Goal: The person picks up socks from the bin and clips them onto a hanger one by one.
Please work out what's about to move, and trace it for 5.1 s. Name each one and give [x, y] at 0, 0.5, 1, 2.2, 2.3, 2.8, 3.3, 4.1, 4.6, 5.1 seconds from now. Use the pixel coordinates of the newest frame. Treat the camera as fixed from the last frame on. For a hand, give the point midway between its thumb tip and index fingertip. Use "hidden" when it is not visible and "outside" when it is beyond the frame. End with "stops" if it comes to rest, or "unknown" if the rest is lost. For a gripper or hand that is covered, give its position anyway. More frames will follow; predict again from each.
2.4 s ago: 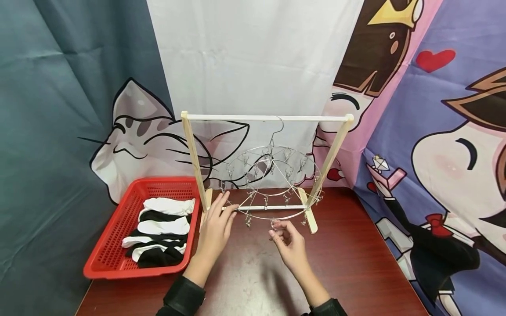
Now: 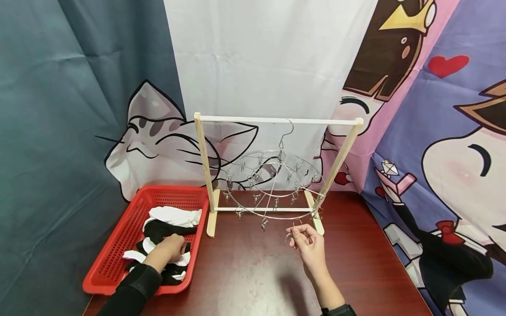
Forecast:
round metal clip hanger: [274, 184] [274, 186] [275, 187] [277, 186] [278, 186] [278, 186] [264, 184] stops
red plastic basket: [150, 240] [150, 240] [150, 240] [150, 240] [150, 240] [150, 240] [150, 240] [150, 240] [153, 243] [152, 254]
white sock: [152, 246] [214, 232] [270, 264] [280, 255] [294, 255] [311, 253] [308, 224] stops
left hand: [172, 255] [204, 215] [261, 240] [242, 218] [231, 208] [245, 215] [251, 220] [252, 221] [190, 243] [196, 262]
right hand: [286, 230] [285, 230] [281, 233] [290, 231] [295, 232] [312, 228] [285, 226] [286, 222] [289, 222] [289, 225]

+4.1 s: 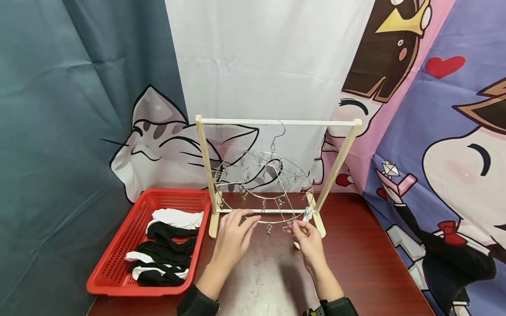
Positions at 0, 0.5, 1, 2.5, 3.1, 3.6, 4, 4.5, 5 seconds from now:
red plastic basket: [153, 241] [154, 242] [153, 253] stops
black sock: [168, 248] [168, 248] [168, 248] [197, 234] [256, 255] [269, 257] [267, 254] [268, 241] [300, 249]
left hand: [252, 221] [192, 244] [197, 263] [197, 232] [257, 243] [272, 239] [271, 239] [269, 235] [246, 216]
right hand: [286, 223] [289, 223] [290, 226] [292, 225] [282, 232] [278, 232] [280, 231] [278, 230] [304, 221]

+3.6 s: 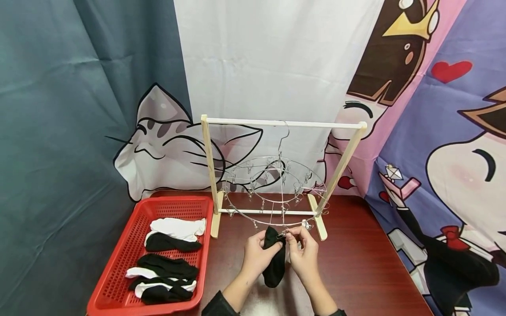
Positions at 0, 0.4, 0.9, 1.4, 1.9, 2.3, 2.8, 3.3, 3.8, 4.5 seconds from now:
black sock: [274, 258] [272, 255] [275, 243] [306, 252] [306, 228] stops
black sock: [168, 266] [168, 266] [168, 266] [168, 266] [168, 266] [168, 266] [160, 265] [158, 263] [159, 264] [178, 259]
left hand: [275, 240] [274, 240] [272, 236] [249, 217] [264, 225] [244, 222] [183, 282] [185, 279] [186, 280] [178, 260]
right hand: [281, 234] [283, 232] [281, 231] [307, 223] [284, 231] [287, 228] [283, 230] stops

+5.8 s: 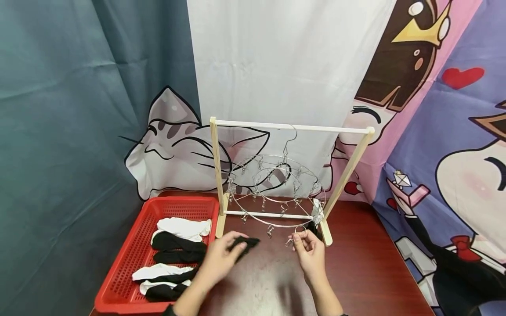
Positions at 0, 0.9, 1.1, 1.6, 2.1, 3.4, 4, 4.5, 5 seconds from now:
black sock: [244, 246] [281, 269] [289, 253] [313, 254] [313, 227] stops
black sock: [179, 257] [179, 257] [179, 257] [179, 257] [179, 257] [179, 257] [194, 256] [199, 236] [245, 244]
left hand: [238, 240] [275, 242] [266, 232] [250, 221] [259, 227] [255, 224] [193, 251] [197, 240] [242, 240]
right hand: [287, 236] [283, 236] [289, 233] [313, 229] [296, 237] [288, 240] stops

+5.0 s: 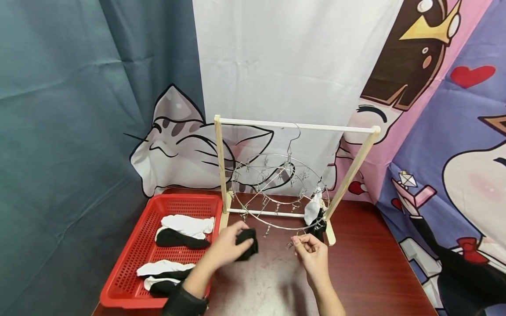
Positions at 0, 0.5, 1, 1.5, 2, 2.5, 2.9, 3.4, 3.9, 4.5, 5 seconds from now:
black sock: [247, 243] [278, 255] [283, 266] [289, 264] [307, 260] [313, 236] [310, 221] stops
left hand: [245, 238] [272, 244] [276, 244] [274, 240] [241, 213] [254, 222] [260, 228] [263, 228] [252, 219] [200, 232] [196, 243]
right hand: [288, 241] [283, 242] [287, 241] [288, 238] [303, 234] [314, 233] [288, 238] [286, 234] [288, 235] stops

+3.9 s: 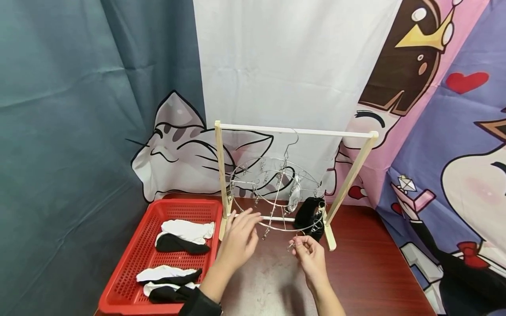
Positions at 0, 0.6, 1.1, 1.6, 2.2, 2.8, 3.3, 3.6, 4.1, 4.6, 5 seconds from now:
black sock: [181, 245] [181, 245] [174, 244] [172, 244] [203, 235] [269, 270] [279, 266] [274, 261] [294, 264] [310, 234] [310, 234]
left hand: [251, 223] [200, 237] [196, 248] [195, 251] [211, 217] [264, 248] [275, 246] [276, 246] [248, 217] [254, 229] [262, 234]

